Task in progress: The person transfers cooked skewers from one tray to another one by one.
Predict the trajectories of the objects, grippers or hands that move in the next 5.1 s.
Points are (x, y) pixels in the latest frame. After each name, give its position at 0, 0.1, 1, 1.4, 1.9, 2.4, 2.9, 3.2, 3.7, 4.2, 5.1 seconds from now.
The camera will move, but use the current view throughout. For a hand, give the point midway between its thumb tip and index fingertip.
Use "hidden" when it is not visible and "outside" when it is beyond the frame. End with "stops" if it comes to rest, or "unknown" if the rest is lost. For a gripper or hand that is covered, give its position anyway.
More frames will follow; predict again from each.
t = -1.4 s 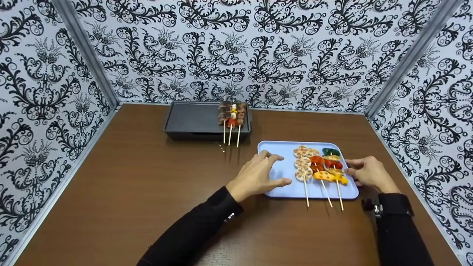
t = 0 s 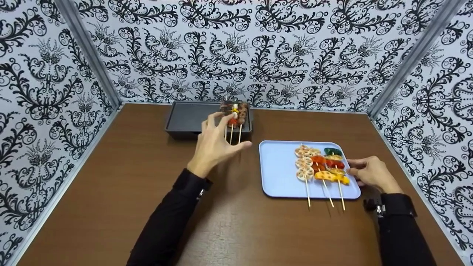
dark striped fish skewer: (225, 109) (225, 109) (225, 109) (224, 114) (225, 113) (225, 113) (226, 114) (226, 112) (230, 109) (235, 108) (247, 114)
left hand: (243, 131) (240, 129) (228, 130) (228, 135) (227, 136) (225, 135) (227, 135) (226, 134) (231, 133) (235, 135) (247, 143)

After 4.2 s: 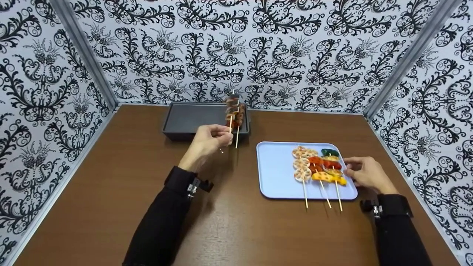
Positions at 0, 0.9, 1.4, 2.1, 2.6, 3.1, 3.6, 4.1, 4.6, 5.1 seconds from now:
dark striped fish skewer: (232, 109) (245, 115) (252, 121) (267, 138) (278, 149) (285, 157) (288, 163) stops
left hand: (232, 136) (244, 144) (251, 151) (266, 168) (278, 179) (286, 187) (291, 194) (297, 197) (298, 199) (292, 189)

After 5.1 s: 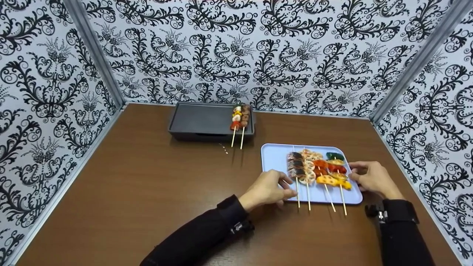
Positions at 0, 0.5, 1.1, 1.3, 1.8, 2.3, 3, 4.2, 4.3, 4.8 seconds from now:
left hand: (296, 192) (285, 171) (246, 134) (237, 129) (234, 131) (235, 135) (236, 139) (235, 137) stops

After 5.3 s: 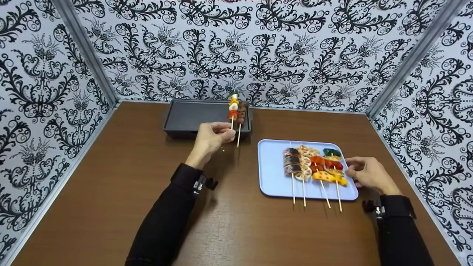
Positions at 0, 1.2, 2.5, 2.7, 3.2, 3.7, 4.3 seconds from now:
mixed vegetable skewer with white pieces: (234, 107) (251, 115) (270, 136) (273, 140) (278, 150) (279, 157) (280, 160)
left hand: (235, 131) (252, 141) (270, 164) (273, 168) (278, 178) (282, 188) (286, 189)

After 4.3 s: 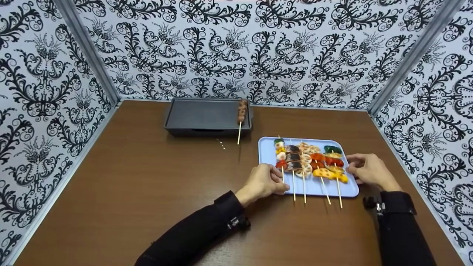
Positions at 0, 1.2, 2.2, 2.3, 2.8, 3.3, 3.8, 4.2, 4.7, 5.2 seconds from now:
left hand: (287, 186) (283, 180) (276, 153) (274, 150) (260, 138) (250, 133) (244, 132) (243, 134) (245, 139) (244, 139)

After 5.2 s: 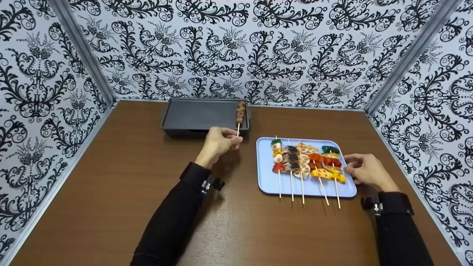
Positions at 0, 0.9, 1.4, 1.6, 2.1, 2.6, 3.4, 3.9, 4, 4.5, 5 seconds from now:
brown meat skewer: (240, 115) (242, 113) (243, 114) (243, 116) (250, 121) (257, 130) (264, 143) (266, 152) stops
left hand: (242, 139) (244, 139) (245, 141) (245, 143) (249, 151) (256, 161) (263, 174) (267, 182) (266, 183) (270, 186) (271, 187)

